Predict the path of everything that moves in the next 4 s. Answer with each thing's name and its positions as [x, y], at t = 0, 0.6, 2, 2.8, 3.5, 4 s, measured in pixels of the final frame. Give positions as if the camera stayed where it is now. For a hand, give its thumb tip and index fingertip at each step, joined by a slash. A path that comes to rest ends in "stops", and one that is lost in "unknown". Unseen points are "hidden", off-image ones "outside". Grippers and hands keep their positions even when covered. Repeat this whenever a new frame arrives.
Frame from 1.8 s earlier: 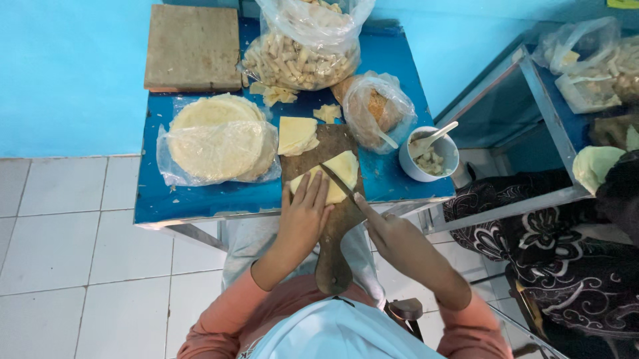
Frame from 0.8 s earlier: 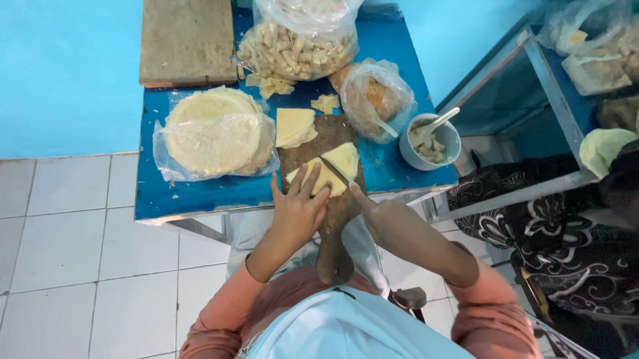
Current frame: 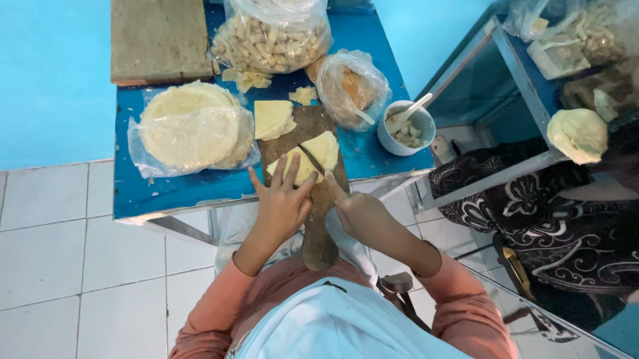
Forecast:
knife with wooden handle: [327, 177] [335, 181] [336, 189] [339, 193] [363, 164] hidden
wedge-shaped stack of pastry wrappers: [294, 167] [302, 174] [298, 175] [297, 175] [300, 176] [288, 180]
wedge-shaped stack of pastry wrappers: [323, 148] [323, 148] [323, 148] [323, 148] [323, 148] [314, 161]
left hand: [308, 198]/[315, 174] [307, 166]/[315, 141] [310, 185]/[324, 148] [308, 186]/[322, 149] [303, 183]/[284, 157] [284, 188]/[287, 156]
right hand: [343, 210]/[335, 173] [352, 214]/[341, 176] [351, 223]/[341, 186] [358, 231]/[344, 194] [361, 184]/[372, 157] [317, 170]/[294, 141]

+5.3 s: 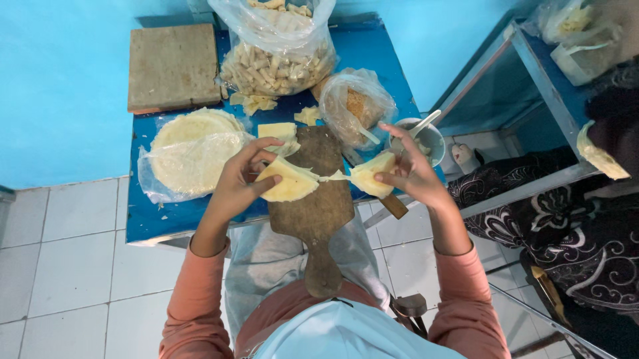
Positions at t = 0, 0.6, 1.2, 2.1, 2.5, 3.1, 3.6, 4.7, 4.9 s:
wedge-shaped stack of pastry wrappers: [287, 181] [282, 129] [281, 145] hidden hidden hidden hidden hidden hidden
wedge-shaped stack of pastry wrappers: [373, 175] [381, 176] [289, 134] [277, 126] stops
clear plastic wrapper bag: [192, 168] [192, 168] [192, 168] [230, 211] [228, 212] [232, 213] [233, 212] [210, 180] [228, 152]
bunch of round pastry wrappers: [197, 151] [197, 151] [197, 151] [206, 150] [211, 150] [205, 148] [212, 109] [202, 148] [202, 148]
left hand: [280, 181]/[280, 144] [275, 126]/[263, 102] [246, 123]/[239, 108] [244, 242]/[249, 235] [244, 250]/[250, 236] [247, 250]/[250, 238] [247, 249]/[251, 237] [213, 190]/[216, 181] [206, 133]/[199, 120]
right hand: [375, 180]/[382, 126] [386, 175]/[389, 127] [297, 134]/[264, 73] [255, 189]/[194, 153] [244, 155]/[207, 131] [227, 166]/[186, 134] [239, 96]/[229, 33] [269, 205]/[225, 139] [241, 135]/[213, 81]

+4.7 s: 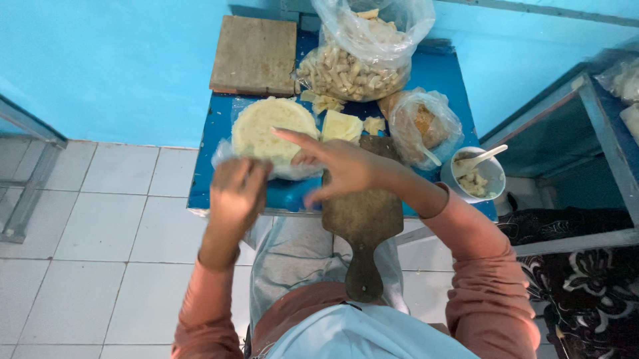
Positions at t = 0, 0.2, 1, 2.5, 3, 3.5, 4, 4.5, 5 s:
wedge-shaped stack of pastry wrappers: [341, 128] [339, 130] [333, 138] [346, 179] [344, 193] [338, 199] [324, 193] [340, 197] [338, 206]
clear plastic wrapper bag: [265, 167] [282, 144] [264, 149] stops
thin triangular pastry sheet: hidden hidden hidden hidden hidden [373, 190] [361, 173] stops
left hand: [262, 176]/[267, 168] [265, 122]/[263, 108] [289, 135]/[277, 101] [348, 196]/[342, 178] [352, 209]/[344, 193] [328, 198]/[331, 194] [311, 195]/[316, 187] [339, 209]/[337, 197] [332, 208]/[333, 202]
right hand: [310, 202]/[285, 131] [294, 130]/[283, 75] [338, 175]/[317, 106] [351, 206]/[379, 163] [351, 211]/[391, 175] [389, 190]/[398, 168] [359, 188]/[368, 155] [348, 216]/[371, 182] [396, 191]/[391, 172]

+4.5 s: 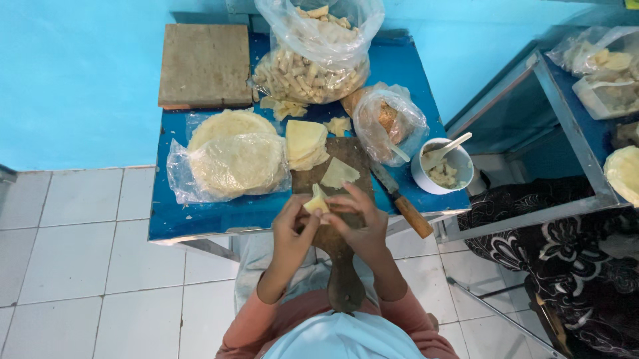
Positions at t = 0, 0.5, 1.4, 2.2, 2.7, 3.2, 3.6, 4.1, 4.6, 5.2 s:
wedge-shaped stack of pastry wrappers: [316, 201] [315, 211] [311, 206] [323, 209] [322, 212] [293, 206] [298, 207] [315, 212] [315, 216] [300, 210]
thin triangular pastry sheet: hidden [358, 191] [341, 180] stops
thin triangular pastry sheet: hidden hidden hidden hidden hidden [364, 171] [343, 190] stops
left hand: [318, 212]/[314, 200] [311, 212]/[311, 205] [308, 209]/[309, 203] [323, 217]/[319, 203] [331, 222]/[319, 209] [291, 204]/[288, 198] [296, 208]/[293, 203] [313, 216]/[310, 210] [307, 217]/[308, 206] [292, 213]/[295, 205]
right hand: [328, 218]/[347, 182] [373, 187]/[366, 167] [345, 207]/[352, 174] [336, 220]/[359, 187] [338, 218]/[357, 183] [368, 185]/[377, 172] [345, 206]/[345, 184] [327, 229]/[345, 193] [363, 206]/[369, 181] [345, 219]/[344, 202]

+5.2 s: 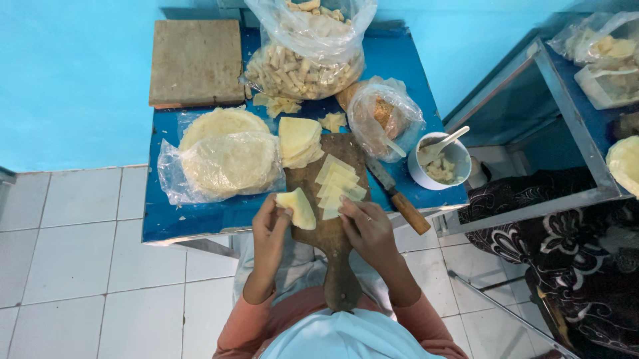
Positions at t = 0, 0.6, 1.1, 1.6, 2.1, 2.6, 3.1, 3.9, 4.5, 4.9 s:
wedge-shaped stack of pastry wrappers: [298, 207] [322, 215] [321, 213] [313, 209] [286, 202] [297, 205] [328, 217] [326, 218] [289, 206] [300, 208]
thin triangular pastry sheet: hidden hidden hidden [355, 202] [340, 212] stops
thin triangular pastry sheet: hidden hidden hidden hidden hidden hidden hidden [352, 208] [339, 223] [340, 224]
left hand: [290, 210]/[293, 202] [321, 219]/[319, 212] [328, 223]/[319, 209] [308, 210]/[309, 199] [281, 205]/[281, 190] [294, 207]/[294, 199] [328, 221]/[325, 212] [321, 215]/[321, 206] [279, 206]/[282, 195] [292, 210]/[296, 200]
right hand: [343, 216]/[341, 199] [331, 227]/[352, 197] [333, 227]/[354, 195] [380, 203]/[389, 179] [346, 225]/[345, 213] [350, 230]/[344, 219] [340, 232]/[360, 200] [362, 211]/[370, 184] [348, 232]/[346, 220] [341, 245]/[347, 226]

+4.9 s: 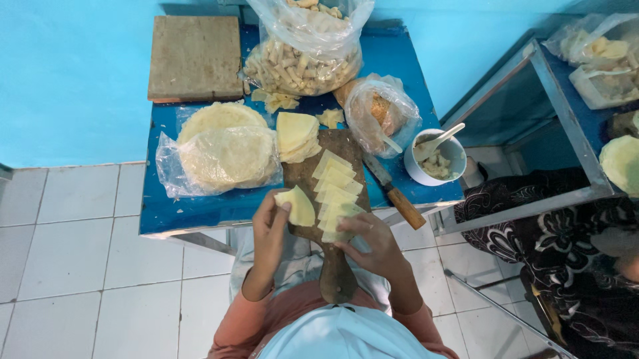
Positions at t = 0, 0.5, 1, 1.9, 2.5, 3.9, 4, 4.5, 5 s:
wedge-shaped stack of pastry wrappers: [298, 204] [327, 215] [318, 203] [293, 125] stops
light blue bowl of paste: [435, 159] [435, 159] [435, 159] [435, 159] [435, 159] [434, 166] [417, 189] [343, 207] [342, 210]
white plastic spoon: [439, 141] [439, 141] [439, 141] [439, 141] [439, 141] [438, 142] [418, 159] [380, 190] [347, 218]
thin triangular pastry sheet: hidden hidden [361, 201] [339, 227] [343, 232] [343, 232] [343, 232] hidden hidden
left hand: [289, 207]/[293, 197] [328, 220]/[325, 207] [317, 204]/[312, 198] [304, 149]/[301, 130] [320, 205]/[329, 192] [345, 210]/[340, 187] [352, 219]/[346, 184] [335, 241]/[318, 196] [340, 249]/[316, 203]
right hand: [338, 242]/[344, 222] [339, 227]/[361, 197] [379, 200]/[384, 178] [348, 243]/[346, 238] [358, 222]/[360, 210] [404, 183]/[486, 148] [392, 214]/[460, 167] [371, 259]/[381, 214] [349, 264]/[345, 220]

